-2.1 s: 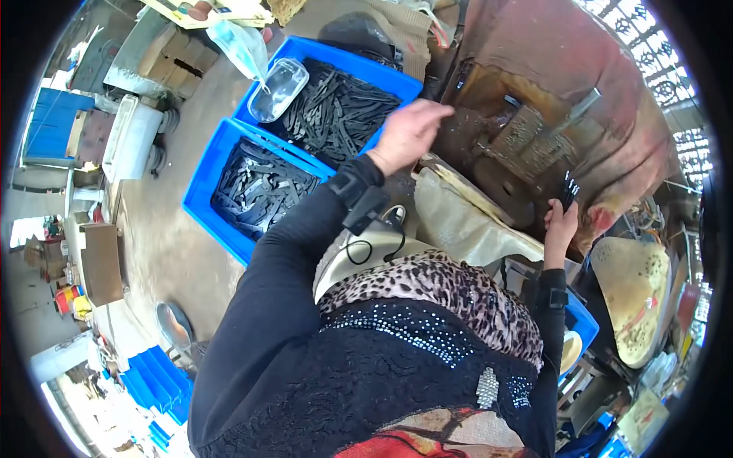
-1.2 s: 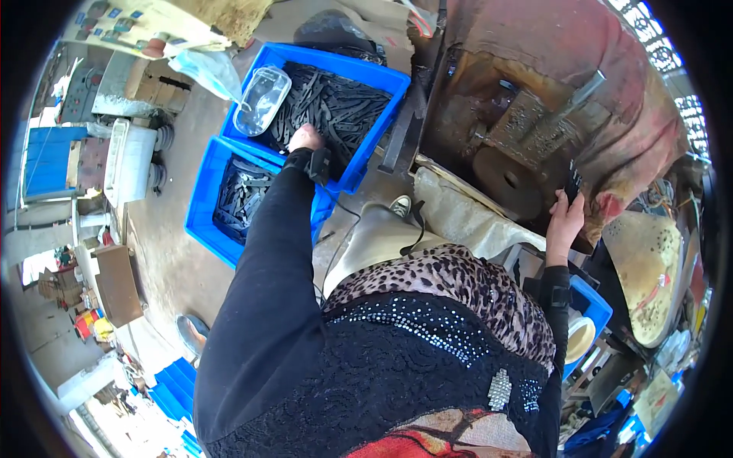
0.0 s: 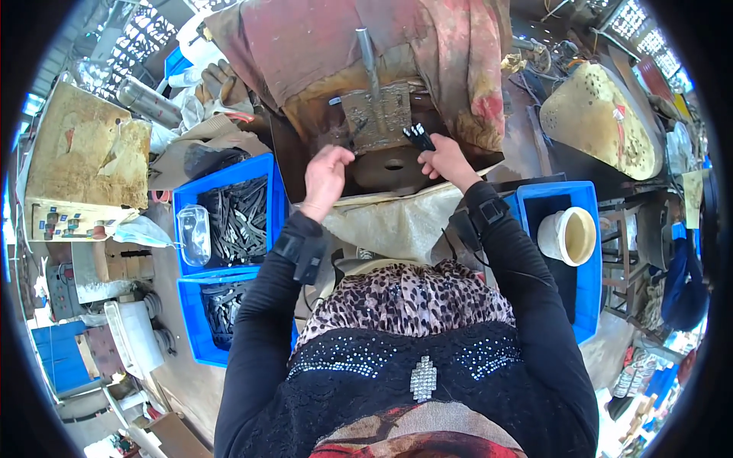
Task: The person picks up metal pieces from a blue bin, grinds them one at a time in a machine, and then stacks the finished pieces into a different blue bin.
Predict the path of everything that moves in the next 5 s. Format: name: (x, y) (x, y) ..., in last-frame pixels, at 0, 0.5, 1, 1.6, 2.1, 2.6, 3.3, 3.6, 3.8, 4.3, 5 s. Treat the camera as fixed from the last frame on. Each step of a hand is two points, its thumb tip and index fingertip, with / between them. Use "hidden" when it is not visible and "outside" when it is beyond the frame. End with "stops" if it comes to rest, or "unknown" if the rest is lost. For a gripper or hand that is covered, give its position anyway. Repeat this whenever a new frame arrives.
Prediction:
bundle of dark metal strips: (421, 141) (421, 150) (421, 143) (434, 130) (402, 30) (387, 25) (381, 24) stops
dark flat metal strip: (354, 134) (344, 141) (330, 126) (337, 128) (351, 133) (354, 137) (354, 140) stops
hinged metal clamp plate with lever handle: (374, 101) (374, 101) (374, 101) (374, 101) (384, 95) stops
left hand: (341, 164)/(351, 155) (343, 160)/(349, 156) (347, 155)/(346, 133) (344, 161)/(348, 139) (354, 162)/(357, 144) (356, 168)/(361, 151) stops
right hand: (426, 153)/(426, 149) (427, 166)/(425, 159) (425, 155)/(430, 153) (428, 139)/(437, 138) (392, 39)/(401, 28) (380, 33)/(389, 27) (373, 33)/(382, 29) stops

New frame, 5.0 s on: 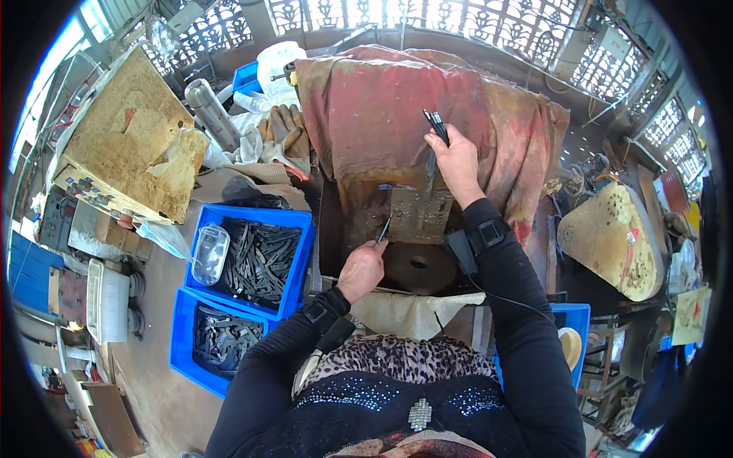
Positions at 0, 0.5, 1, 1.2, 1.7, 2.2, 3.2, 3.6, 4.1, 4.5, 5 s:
bundle of dark metal strips: (439, 128) (439, 129) (440, 129) (439, 129) (441, 129) (442, 127) (449, 235) (428, 326) (436, 330) (470, 284) (465, 262)
dark flat metal strip: (384, 231) (383, 232) (382, 231) (382, 231) (383, 231) (386, 230) (368, 220) (375, 206) (384, 221) (402, 226) (433, 280)
hinged metal clamp plate with lever handle: (426, 197) (427, 196) (426, 197) (426, 197) (426, 197) (425, 197) (419, 237) (425, 265) (422, 276) stops
left hand: (379, 257)/(385, 243) (379, 258)/(385, 243) (378, 258)/(384, 243) (377, 258)/(384, 242) (377, 259)/(385, 244) (377, 258)/(383, 248) (369, 249)/(377, 236) (371, 238)/(379, 225) (381, 241)/(380, 240) (386, 243)/(382, 245) (419, 281)/(433, 270)
right hand: (429, 136)/(435, 133) (430, 138)/(437, 135) (431, 139)/(438, 135) (430, 138)/(437, 134) (431, 138)/(437, 134) (432, 137)/(438, 133) (438, 245)/(445, 235) (426, 330)/(427, 317) (428, 336)/(428, 326) (467, 275)/(459, 272) (467, 251)/(461, 250)

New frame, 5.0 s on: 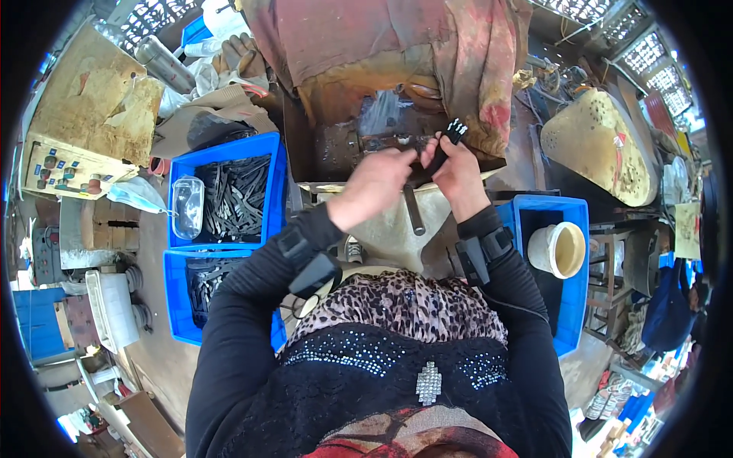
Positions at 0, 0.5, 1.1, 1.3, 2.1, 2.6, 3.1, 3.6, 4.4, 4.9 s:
bundle of dark metal strips: (446, 147) (460, 146) (455, 149) (458, 150) (490, 144) (487, 188) (491, 186) (482, 196) (520, 278) (508, 293)
dark flat metal strip: (415, 164) (379, 123) (386, 138) (388, 139) hidden hidden hidden hidden hidden hidden
hinged metal clamp plate with lever handle: (404, 172) (404, 172) (404, 172) (404, 172) (404, 136) (393, 99) (395, 96) (346, 71) stops
left hand: (399, 166)/(412, 153) (358, 131)/(370, 120) (356, 144)/(375, 137) (356, 144)/(375, 136) (429, 154)/(428, 139) (401, 45)/(391, 36) (397, 49)/(384, 32) (482, 186)/(487, 193) (410, 118)/(413, 104) (392, 101)/(389, 86)
right hand: (446, 135)/(440, 135) (453, 144)/(448, 140) (450, 146)/(443, 144) (454, 146)/(447, 143) (487, 139)/(482, 135) (487, 183)/(480, 177) (502, 178)/(485, 171) (475, 191)/(468, 188) (516, 286)/(517, 289) (512, 304)/(509, 308)

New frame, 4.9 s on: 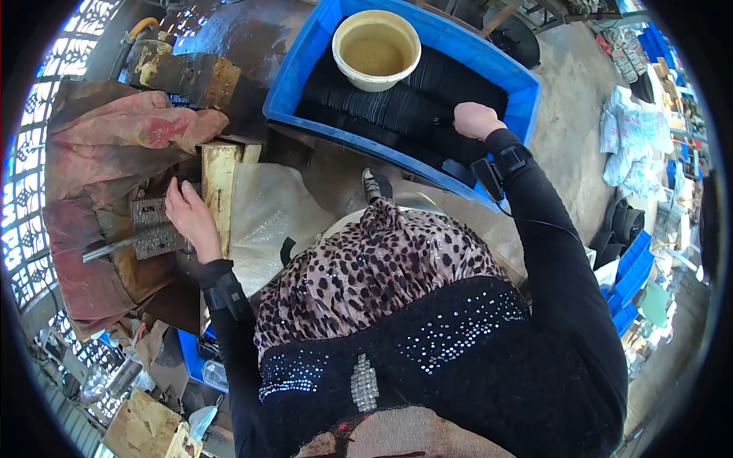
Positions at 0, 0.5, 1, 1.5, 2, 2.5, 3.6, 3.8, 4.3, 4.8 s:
bundle of dark metal strips: (448, 121) (457, 143) (393, 53) (422, 69) (475, 137) (476, 146) (465, 143) (465, 142) stops
left hand: (185, 182)/(173, 176) (189, 179)/(180, 175) (192, 170)/(184, 167) (194, 169)/(189, 165) (191, 171)/(188, 167) (191, 172)/(188, 169) (190, 171)/(192, 175) stops
right hand: (462, 124)/(465, 127) (465, 145)/(475, 152) (399, 48)/(404, 50) (431, 84)/(441, 85) (475, 140)/(470, 148) (470, 151)/(464, 156) (462, 148)/(456, 153) stops

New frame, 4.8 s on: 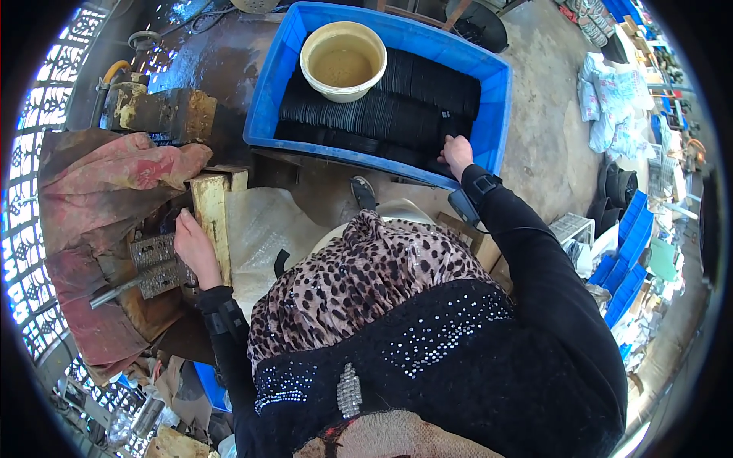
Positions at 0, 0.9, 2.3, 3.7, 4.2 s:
right hand: (444, 135)/(442, 143) (440, 117)/(449, 134) (439, 159)/(438, 131) (431, 155)/(439, 134) (439, 153)/(441, 131)

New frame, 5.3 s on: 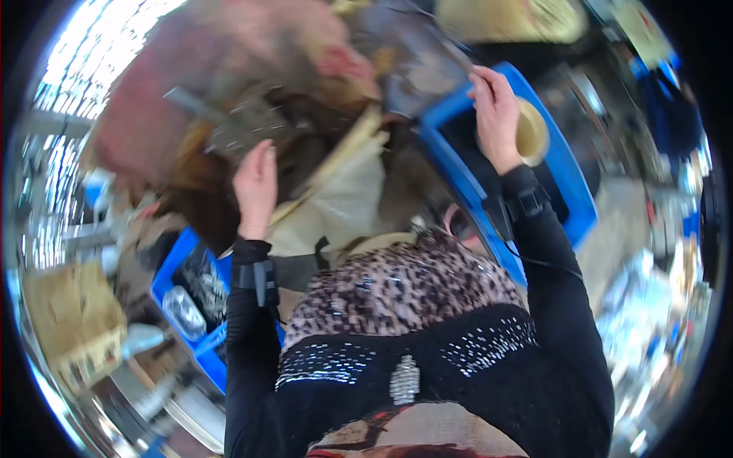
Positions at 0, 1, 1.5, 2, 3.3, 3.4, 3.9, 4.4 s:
dark flat metal strip: hidden hidden hidden hidden (356, 78) (357, 87) (368, 91) (356, 99)
hinged metal clamp plate with lever handle: (231, 121) (281, 101) (290, 117) (341, 131) (341, 148) stops
left hand: (270, 153)/(268, 143) (334, 167)/(334, 151) (279, 156)/(275, 142) (281, 151)/(282, 132) (314, 180)/(314, 182) (252, 210)/(254, 211) (243, 265)/(241, 260) (242, 267)/(242, 263)
right hand: (478, 83)/(478, 71) (239, 35)/(245, 32) (259, 61)/(260, 54) (367, 199)/(376, 189) (341, 97)/(333, 100) (346, 104)/(339, 105) (356, 102)/(352, 104) (355, 112)/(345, 113)

